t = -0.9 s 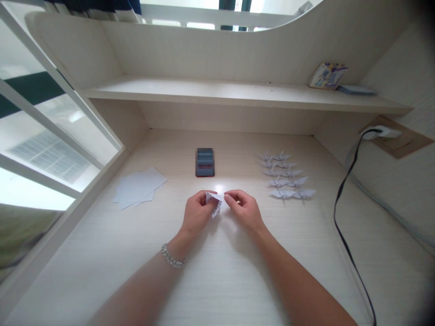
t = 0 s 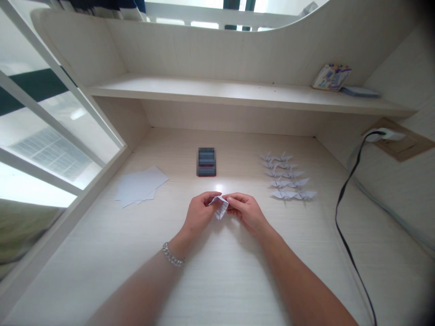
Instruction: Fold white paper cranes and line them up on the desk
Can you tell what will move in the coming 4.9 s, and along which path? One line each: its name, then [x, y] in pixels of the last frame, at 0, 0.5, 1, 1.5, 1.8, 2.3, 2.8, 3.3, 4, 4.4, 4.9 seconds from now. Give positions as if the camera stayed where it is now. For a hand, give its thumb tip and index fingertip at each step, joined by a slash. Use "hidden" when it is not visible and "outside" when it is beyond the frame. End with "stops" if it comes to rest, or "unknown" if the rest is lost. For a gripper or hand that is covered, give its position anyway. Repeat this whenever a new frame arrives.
right hand: [229, 199]/[223, 199] [225, 203]/[222, 200] [229, 198]/[226, 202] [229, 198]/[226, 202] [227, 199]/[224, 201] [228, 202]/[224, 199] [226, 202]/[225, 197] [226, 201]/[225, 195] [227, 204]/[228, 200] [222, 203]/[223, 208] [220, 204]/[221, 211]

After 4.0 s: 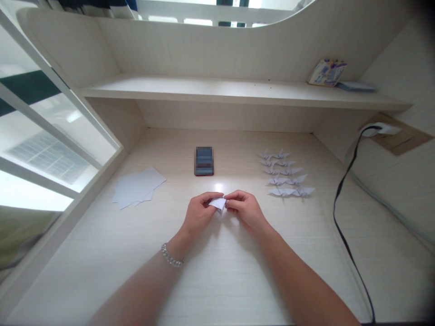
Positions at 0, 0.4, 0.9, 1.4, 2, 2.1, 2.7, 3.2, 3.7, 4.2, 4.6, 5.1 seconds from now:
partly folded white paper crane: [219, 205] [216, 201] [215, 200] [214, 199] [213, 199] [213, 198] [214, 199] [215, 201] [217, 205] stops
left hand: [218, 205]/[223, 196] [215, 202]/[218, 192] [214, 202]/[217, 191] [213, 202]/[216, 190] [212, 201]/[214, 190] [212, 200]/[213, 189] [213, 201]/[214, 189] [216, 202]/[218, 192] [221, 204]/[220, 198] stops
right hand: [225, 203]/[226, 199] [220, 203]/[221, 207] [218, 203]/[219, 211] [217, 205]/[217, 212] [216, 208]/[217, 214] [216, 211]/[218, 213] [216, 207]/[217, 211] [220, 203]/[222, 207] [225, 203]/[221, 198] [225, 199]/[223, 202] stops

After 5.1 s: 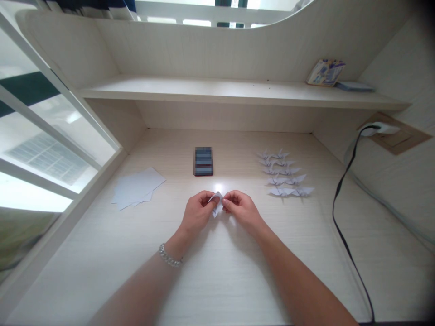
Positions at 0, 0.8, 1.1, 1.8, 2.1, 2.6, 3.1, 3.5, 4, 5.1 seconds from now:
left hand: [220, 200]/[220, 200] [218, 199]/[220, 199] [219, 201]/[221, 200] [220, 200]/[221, 199] [213, 193]/[220, 192] [217, 198]/[222, 195] [223, 202]/[229, 198] [220, 199]/[223, 198] [220, 200]/[221, 199] [223, 204]/[224, 207]

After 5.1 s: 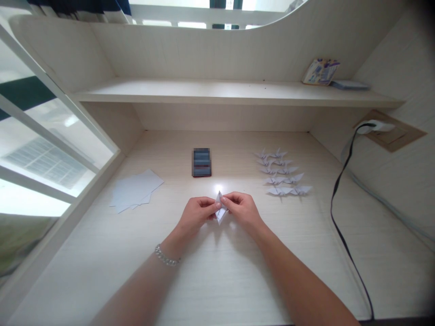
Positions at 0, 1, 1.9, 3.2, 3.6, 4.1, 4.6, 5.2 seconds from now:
partly folded white paper crane: [220, 208] [220, 215] [220, 218] [222, 218] [219, 206] [220, 203] [221, 201] [222, 200]
left hand: [221, 205]/[222, 208] [223, 212]/[220, 217] [224, 214]/[222, 219] [223, 214]/[222, 221] [221, 204]/[221, 208] [219, 203]/[221, 202] [219, 202]/[219, 197] [220, 203]/[219, 195]

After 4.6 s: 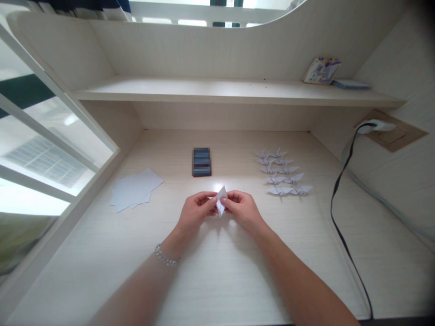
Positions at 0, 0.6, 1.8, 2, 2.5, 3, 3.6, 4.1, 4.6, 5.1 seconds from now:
partly folded white paper crane: [221, 200] [222, 199] [226, 196] [229, 197] [230, 193] [225, 197] [223, 196] [219, 204] [219, 205] [219, 196]
left hand: [218, 201]/[219, 196] [220, 203]/[218, 195] [226, 207]/[223, 197] [225, 208]/[225, 204] [227, 212]/[227, 214] [225, 209]/[224, 213] [226, 216]/[224, 222] [216, 201]/[216, 199] [214, 202]/[216, 200] [220, 203]/[217, 202]
right hand: [222, 200]/[220, 200] [223, 198]/[224, 199] [229, 192]/[229, 193] [230, 190]/[230, 192] [231, 190]/[231, 192] [225, 195]/[227, 195] [225, 195]/[226, 195] [221, 202]/[220, 200] [224, 201]/[220, 199] [224, 198]/[224, 195]

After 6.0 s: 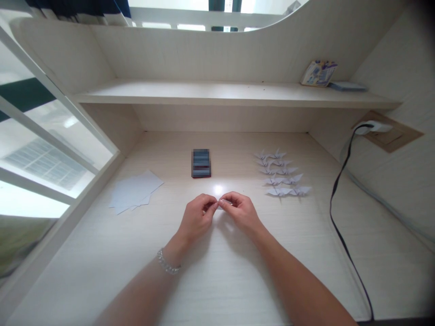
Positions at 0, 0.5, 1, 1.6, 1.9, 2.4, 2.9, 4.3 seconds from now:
partly folded white paper crane: [220, 204] [220, 205] [219, 204] [222, 199] [222, 200] [223, 205] [227, 198] [220, 199]
right hand: [221, 202]/[220, 202] [223, 200]/[219, 203] [223, 199]/[221, 202] [220, 204]/[221, 201] [219, 206]/[220, 200] [225, 199]/[225, 203] [233, 192]/[232, 195] [222, 203]/[220, 200]

